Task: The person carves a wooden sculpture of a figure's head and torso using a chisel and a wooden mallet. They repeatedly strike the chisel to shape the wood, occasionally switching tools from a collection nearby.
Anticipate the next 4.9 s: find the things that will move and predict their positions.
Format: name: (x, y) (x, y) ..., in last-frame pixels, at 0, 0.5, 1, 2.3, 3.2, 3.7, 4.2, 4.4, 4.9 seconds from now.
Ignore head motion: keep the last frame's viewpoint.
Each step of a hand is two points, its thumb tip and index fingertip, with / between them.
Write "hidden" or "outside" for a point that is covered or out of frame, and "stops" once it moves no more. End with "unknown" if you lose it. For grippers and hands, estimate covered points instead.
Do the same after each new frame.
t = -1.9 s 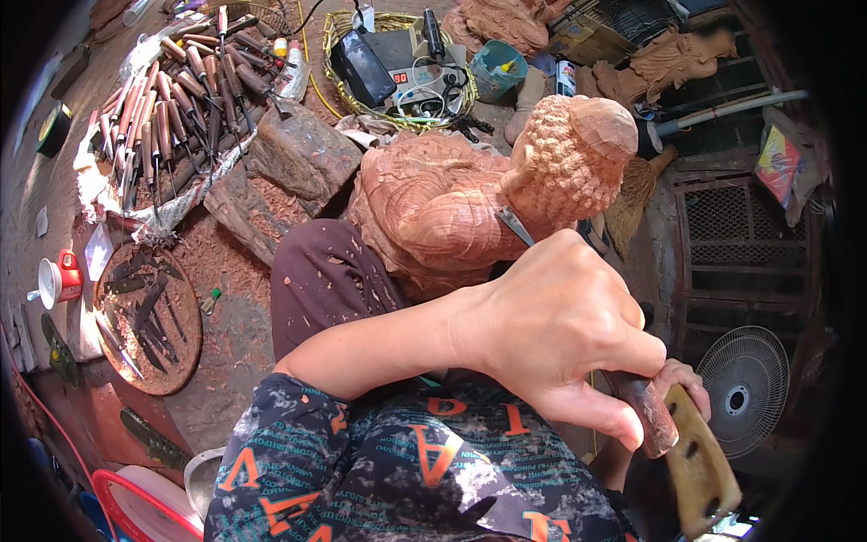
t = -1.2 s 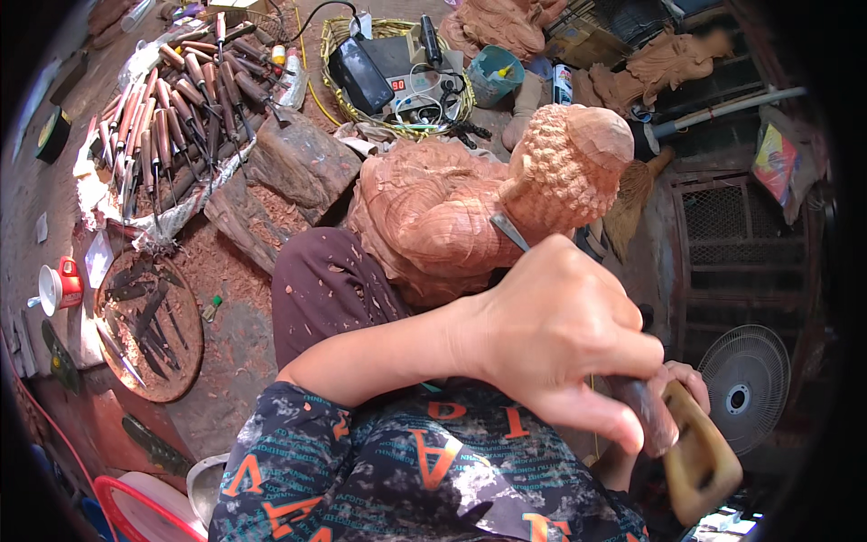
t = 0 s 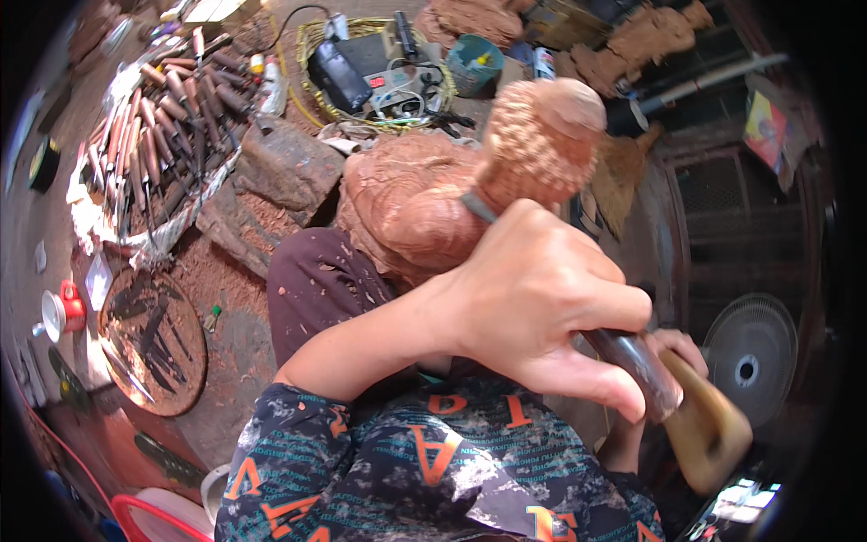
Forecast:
chisel with dark wooden handle: (576, 309) (424, 290) (354, 258) (373, 183) (388, 234) (625, 295) (589, 171) (593, 167) (582, 165)
flat wooden mallet with holes: (700, 417) (654, 302) (682, 280) (233, 73) (177, 189) (722, 182) (650, 215) (653, 211) (645, 209)
left hand: (622, 408)/(589, 325) (495, 294)/(481, 187) (350, 275)/(343, 168) (384, 163)/(319, 141) (424, 208)/(342, 196) (634, 301)/(664, 270) (638, 176)/(653, 145) (643, 171)/(656, 139) (634, 165)/(647, 136)
right hand: (642, 341)/(658, 335) (601, 342)/(618, 313) (636, 346)/(661, 291) (418, 94)/(349, 15) (455, 124)/(338, 7) (691, 223)/(720, 164) (637, 208)/(641, 179) (640, 201)/(644, 170) (615, 216)/(625, 191)

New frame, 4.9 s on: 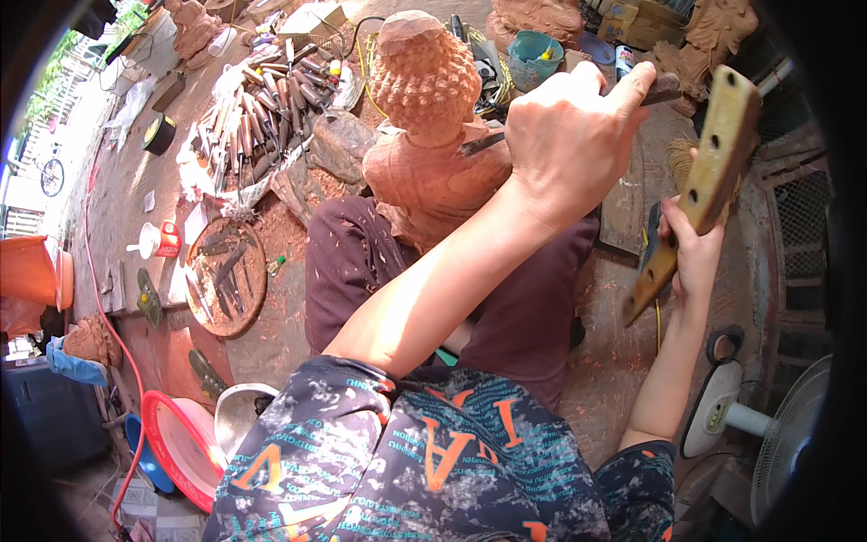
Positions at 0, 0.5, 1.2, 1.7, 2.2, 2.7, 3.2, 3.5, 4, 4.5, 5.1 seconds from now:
chisel with dark wooden handle: (572, 118) (572, 120) (580, 132) (578, 135) (566, 139) (585, 135) (580, 131) (580, 142) (572, 112) (556, 104) (559, 106)
flat wooden mallet with holes: (702, 196) (703, 196) (712, 203) (711, 217) (710, 235) (718, 222) (713, 226) (707, 235) (702, 207) (688, 174) (693, 187)
left hand: (641, 113)/(645, 72) (637, 113)/(651, 74) (656, 137)/(668, 92) (649, 141)/(663, 94) (646, 156)/(666, 105) (652, 142)/(670, 92) (646, 136)/(661, 88) (649, 149)/(675, 102) (632, 107)/(642, 60) (609, 92)/(616, 49) (608, 94)/(626, 49)
right hand: (662, 203)/(677, 174) (663, 205)/(678, 178) (666, 215)/(700, 176) (668, 220)/(697, 187) (674, 227)/(710, 188) (677, 213)/(715, 175) (676, 219)/(700, 185) (680, 215)/(717, 180) (674, 192)/(697, 156) (655, 191)/(665, 169) (655, 188)/(665, 163)

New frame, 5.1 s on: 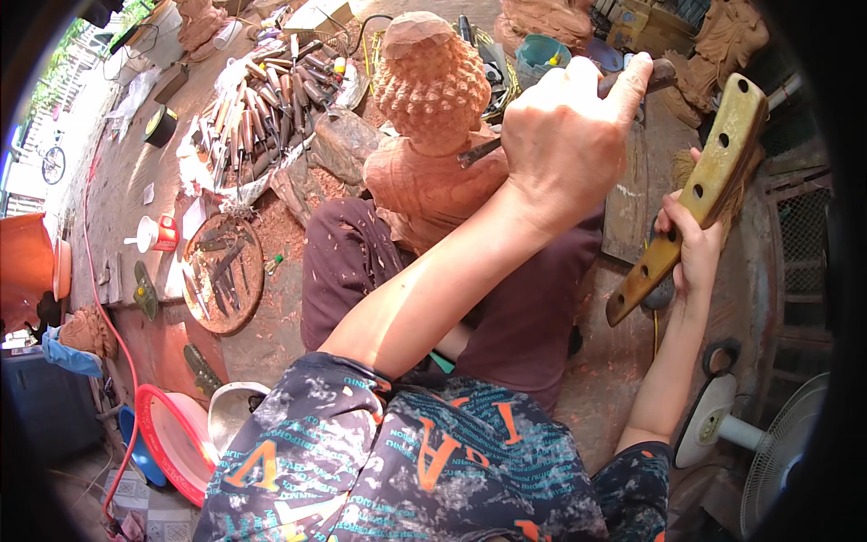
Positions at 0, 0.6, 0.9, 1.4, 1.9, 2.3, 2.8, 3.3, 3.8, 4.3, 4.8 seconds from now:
chisel with dark wooden handle: (566, 115) (583, 128) (584, 131) (582, 136) (581, 142) (591, 147) (586, 144) (585, 156) (593, 165) (588, 169) (581, 189)
flat wooden mallet with holes: (698, 201) (710, 219) (703, 198) (710, 211) (710, 221) (718, 233) (710, 215) (716, 249) (720, 273) (707, 272) (697, 267)
left hand: (617, 105)/(637, 59) (639, 120)/(666, 81) (636, 124)/(663, 86) (640, 139)/(665, 95) (639, 145)/(663, 99) (657, 160)/(691, 112) (648, 152)/(678, 107) (648, 166)/(684, 124) (667, 192)/(703, 146) (663, 197)/(696, 148) (654, 223)/(705, 187)
right hand: (659, 201)/(670, 176) (684, 200)/(713, 165) (662, 215)/(683, 187) (663, 226)/(692, 183) (657, 238)/(682, 203) (671, 233)/(711, 189) (661, 237)/(692, 206) (660, 256)/(689, 227) (676, 258)/(719, 219) (666, 265)/(700, 226) (644, 282)/(664, 271)

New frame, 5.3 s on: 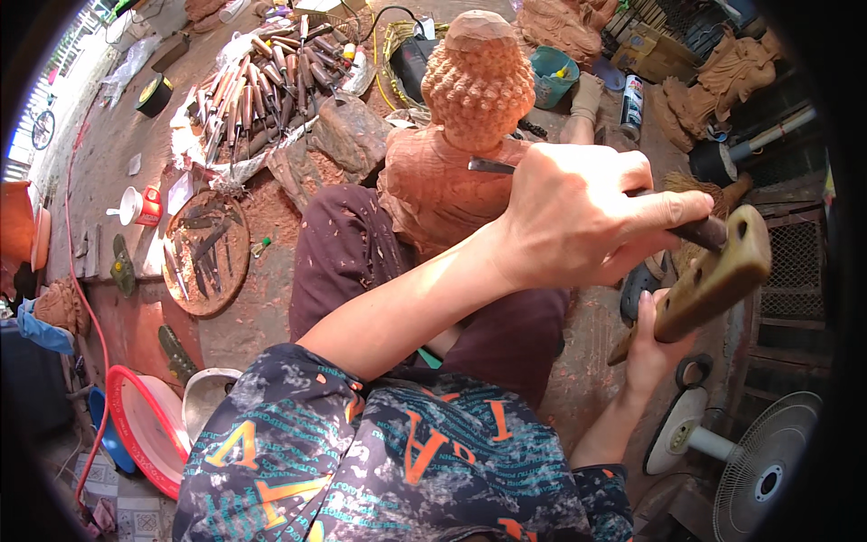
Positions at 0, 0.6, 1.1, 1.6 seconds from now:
chisel with dark wooden handle: (599, 198) (601, 220) (594, 210) (595, 219)
flat wooden mallet with holes: (698, 291) (685, 304) (693, 320) (684, 343)
left hand: (658, 244)/(705, 208) (658, 275)/(709, 247) (647, 266)/(697, 229) (652, 285)/(688, 242)
right hand: (649, 295)/(684, 275) (638, 304)/(652, 302) (644, 306)/(691, 284) (647, 319)/(698, 298)

